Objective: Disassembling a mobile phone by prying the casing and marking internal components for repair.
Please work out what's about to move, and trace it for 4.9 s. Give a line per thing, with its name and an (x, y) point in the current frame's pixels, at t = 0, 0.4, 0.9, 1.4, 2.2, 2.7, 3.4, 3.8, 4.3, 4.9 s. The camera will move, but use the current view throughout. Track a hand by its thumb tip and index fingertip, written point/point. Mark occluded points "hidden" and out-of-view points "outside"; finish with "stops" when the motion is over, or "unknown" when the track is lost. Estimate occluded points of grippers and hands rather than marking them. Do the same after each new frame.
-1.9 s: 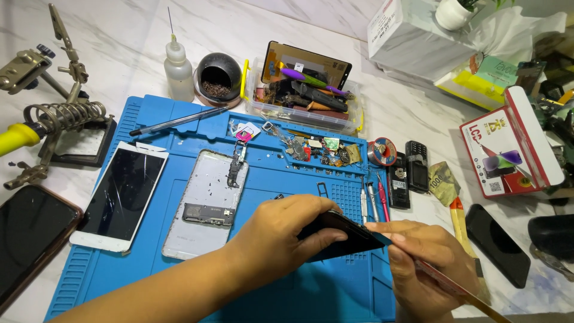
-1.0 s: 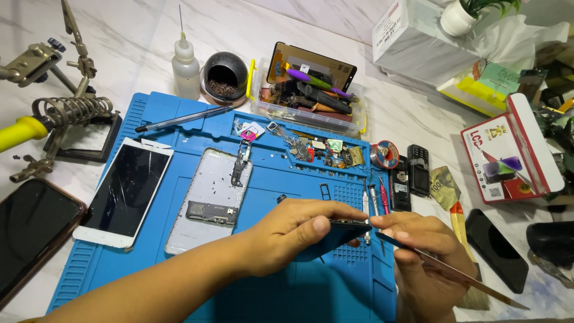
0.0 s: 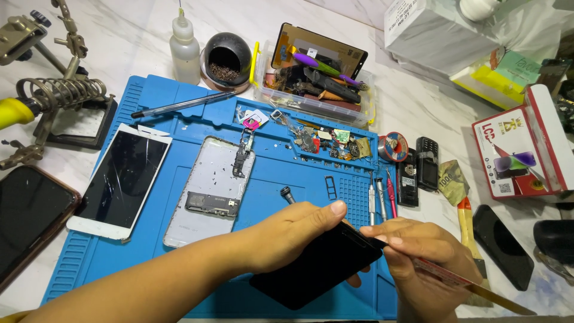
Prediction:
black smartphone without back cover: (316, 266) (316, 265) (311, 265) (326, 263) (358, 269) (347, 266) (338, 265) (332, 259) (341, 268) (339, 263)
flat metal pry tool with red label: (453, 279) (450, 280) (440, 274) (443, 255) (457, 303) (454, 305) (459, 306) (450, 296) (436, 321) (450, 304)
left hand: (346, 205)/(366, 270) (345, 204)/(365, 269) (341, 198)/(359, 263) (348, 223)/(356, 277) (352, 261)/(377, 269) (352, 248)/(391, 238) (344, 239)/(384, 234) (332, 230)/(375, 238) (344, 250)/(380, 251) (345, 242)/(379, 240)
right hand: (387, 249)/(393, 244) (390, 250)/(395, 246) (376, 243)/(382, 241) (390, 248)/(390, 244) (399, 280)/(399, 281) (399, 272)/(399, 277) (394, 274)/(397, 278) (385, 266)/(387, 266) (396, 295)/(390, 280) (402, 277)/(387, 268)

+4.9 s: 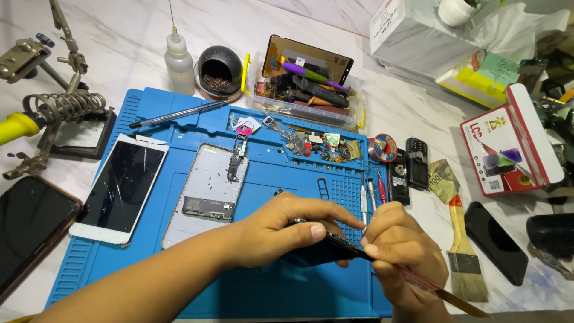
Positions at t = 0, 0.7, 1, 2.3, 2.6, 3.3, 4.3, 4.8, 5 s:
black smartphone without back cover: (323, 251) (326, 251) (332, 252) (331, 268) (331, 269) (331, 251) (333, 260) (324, 247) (319, 248)
flat metal pry tool with red label: (423, 284) (418, 291) (417, 289) (384, 285) (382, 284) (425, 274) (418, 276) (431, 254) (428, 251)
left hand: (326, 230)/(360, 230) (326, 232)/(354, 243) (333, 237)/(352, 251) (349, 275)/(363, 269) (351, 277)/(364, 268) (347, 257)/(362, 261) (359, 264)/(367, 266) (339, 222)/(354, 248) (334, 215)/(353, 245)
right hand: (380, 262)/(367, 254) (378, 270)/(371, 259) (371, 264)/(378, 261) (374, 295)/(385, 284) (370, 295)/(385, 283) (383, 269)/(390, 260) (379, 265)/(380, 261) (382, 241)/(394, 240) (381, 240)/(391, 237)

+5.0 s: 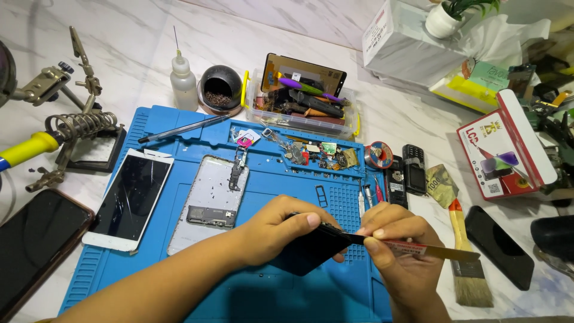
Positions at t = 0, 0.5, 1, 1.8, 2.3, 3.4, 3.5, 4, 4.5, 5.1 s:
black smartphone without back cover: (310, 249) (308, 252) (308, 243) (321, 258) (310, 261) (314, 262) (313, 262) (306, 260) (305, 255) (293, 240)
flat metal pry tool with red label: (413, 249) (412, 267) (408, 237) (403, 257) (375, 264) (381, 266) (381, 266) (372, 265) (368, 265) (351, 267)
left hand: (322, 217)/(343, 246) (313, 218)/(339, 243) (315, 200)/(334, 207) (328, 234)/(327, 231) (309, 230)/(304, 238) (309, 230)/(303, 237) (308, 229)/(302, 236) (301, 222)/(296, 231) (297, 215)/(290, 225) (317, 201)/(302, 178)
right hand: (369, 240)/(378, 237) (365, 253)/(372, 246) (367, 226)/(373, 223) (364, 243)/(373, 238) (345, 251)/(358, 247) (346, 246)/(354, 248) (344, 246)/(353, 248) (339, 249)/(345, 249) (335, 251)/(337, 251) (320, 245)/(323, 248)

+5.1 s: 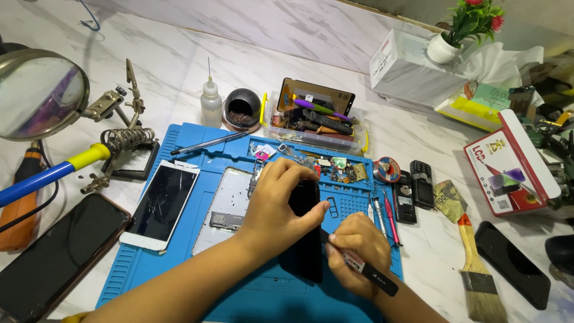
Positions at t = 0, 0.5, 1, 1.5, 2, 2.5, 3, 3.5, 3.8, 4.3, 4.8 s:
black smartphone without back cover: (305, 238) (298, 232) (306, 219) (304, 217) (304, 216) (305, 205) (306, 205) (306, 204) (304, 214) (303, 201) (302, 200)
flat metal pry tool with red label: (358, 263) (355, 260) (369, 266) (370, 256) (362, 245) (366, 248) (370, 235) (372, 242) (361, 244) (378, 229) (372, 233)
left hand: (326, 204)/(313, 182) (312, 194)/(307, 179) (306, 184)/(297, 173) (306, 183)/(296, 171) (312, 192)/(298, 169) (319, 208)/(303, 172) (323, 212)/(305, 174) (321, 208)/(303, 172) (308, 195)/(290, 165) (315, 199)/(295, 166) (317, 202)/(297, 170)
right hand: (329, 244)/(332, 246) (325, 249)/(329, 252) (337, 238)/(341, 252) (337, 237)/(338, 242) (326, 229)/(326, 224) (330, 230)/(330, 229) (334, 227)/(333, 224) (338, 235)/(337, 232) (331, 242)/(331, 243) (342, 223)/(347, 218) (335, 223)/(341, 220)

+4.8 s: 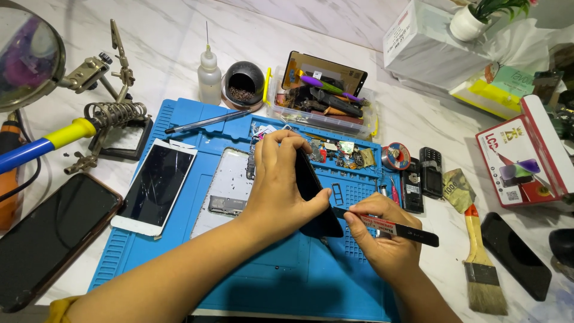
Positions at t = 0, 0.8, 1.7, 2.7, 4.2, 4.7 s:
black smartphone without back cover: (310, 188) (311, 189) (309, 189) (311, 190) (347, 216) (344, 218)
flat metal pry tool with red label: (386, 227) (381, 234) (360, 252) (390, 226) (450, 259) (448, 264)
left hand: (327, 190)/(307, 155) (325, 190)/(304, 156) (325, 191)/(306, 159) (323, 192)/(317, 162) (337, 200)/(355, 205) (334, 200)/(354, 204)
right hand: (346, 214)/(352, 211) (342, 217)/(347, 218) (336, 220)/(340, 222) (349, 212)/(354, 210) (405, 235)/(417, 232) (401, 239)/(415, 237)

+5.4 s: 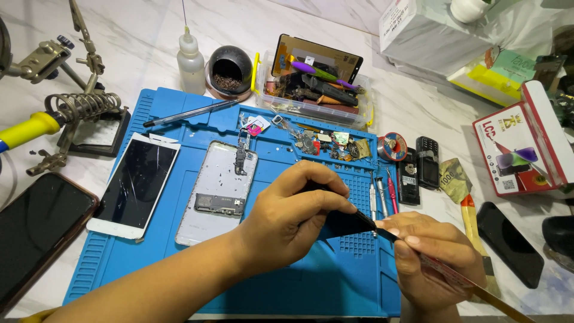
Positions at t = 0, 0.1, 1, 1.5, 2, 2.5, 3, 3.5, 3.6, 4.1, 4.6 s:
black smartphone without back cover: (337, 223) (337, 222) (336, 212) (333, 209) (330, 209) (317, 200) (313, 194) (326, 205) (328, 206) (338, 211) (339, 220)
flat metal pry tool with red label: (447, 273) (446, 272) (442, 276) (440, 268) (437, 269) (421, 265) (410, 263) (430, 222) (431, 224) (434, 270) (441, 274)
left hand: (329, 203)/(350, 207) (329, 203)/(350, 207) (345, 232)/(337, 154) (314, 218)/(344, 153) (308, 217)/(339, 150) (305, 204)/(343, 154) (318, 189)/(349, 159) (312, 217)/(350, 158) (316, 222)/(349, 157) (324, 216)/(356, 175) (349, 239)/(347, 172)
right hand: (400, 244)/(412, 243) (399, 244)/(411, 242) (398, 241)/(414, 242) (390, 233)/(404, 234) (389, 237)/(402, 235) (377, 227)/(389, 232) (372, 225)/(378, 226) (382, 213)/(391, 209) (384, 214)/(392, 211) (386, 233)/(395, 234) (391, 240)/(404, 244)

